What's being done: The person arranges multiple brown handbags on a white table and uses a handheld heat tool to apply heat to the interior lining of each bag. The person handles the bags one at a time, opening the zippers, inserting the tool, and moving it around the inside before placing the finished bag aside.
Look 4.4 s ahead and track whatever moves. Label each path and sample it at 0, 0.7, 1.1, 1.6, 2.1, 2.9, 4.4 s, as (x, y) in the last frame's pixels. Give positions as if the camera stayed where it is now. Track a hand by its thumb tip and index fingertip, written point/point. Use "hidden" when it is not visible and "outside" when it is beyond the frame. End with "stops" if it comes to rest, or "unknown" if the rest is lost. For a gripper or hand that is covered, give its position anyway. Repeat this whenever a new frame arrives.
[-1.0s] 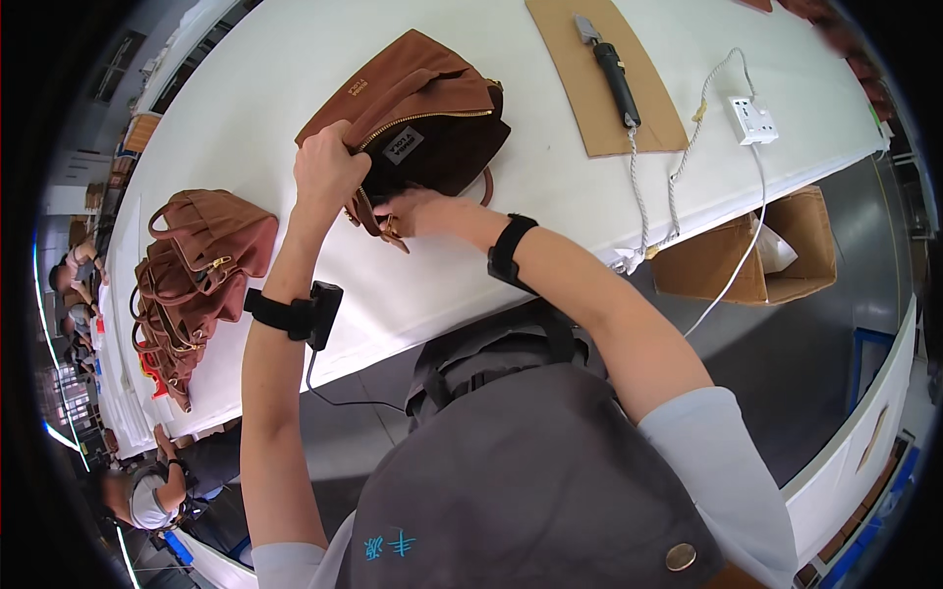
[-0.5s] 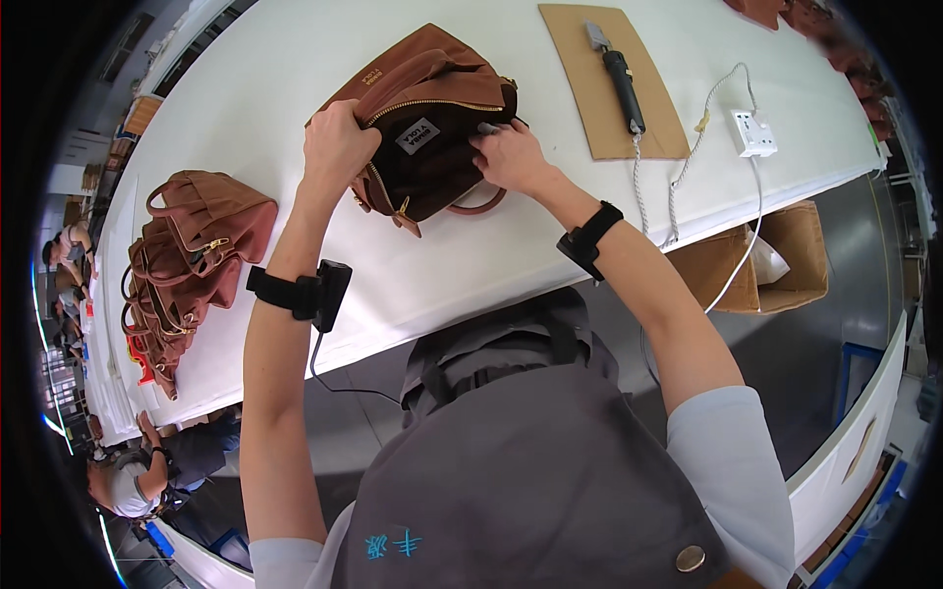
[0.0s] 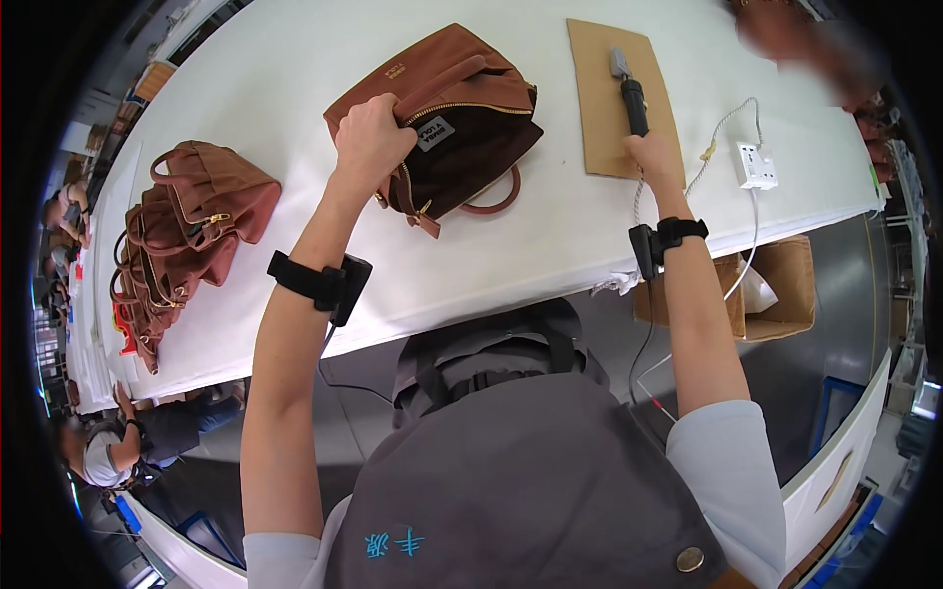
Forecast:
brown handbag with gold zipper: (438, 118) (443, 116) (442, 117) (442, 117) (446, 117) (445, 116) (416, 111)
black handheld heat tool: (631, 97) (558, 181) (537, 168) (536, 170) (546, 168) (487, 227) (635, 98)
left hand: (396, 129)/(399, 116) (403, 122)/(408, 111) (404, 132)/(406, 120) (405, 131)/(409, 117) (401, 131)/(407, 118) (404, 133)/(410, 120) (334, 128)/(334, 132)
right hand: (635, 146)/(635, 144) (586, 235)/(595, 199) (549, 211)/(548, 162) (552, 216)/(546, 167) (557, 218)/(556, 167) (520, 259)/(503, 211) (639, 138)/(657, 118)

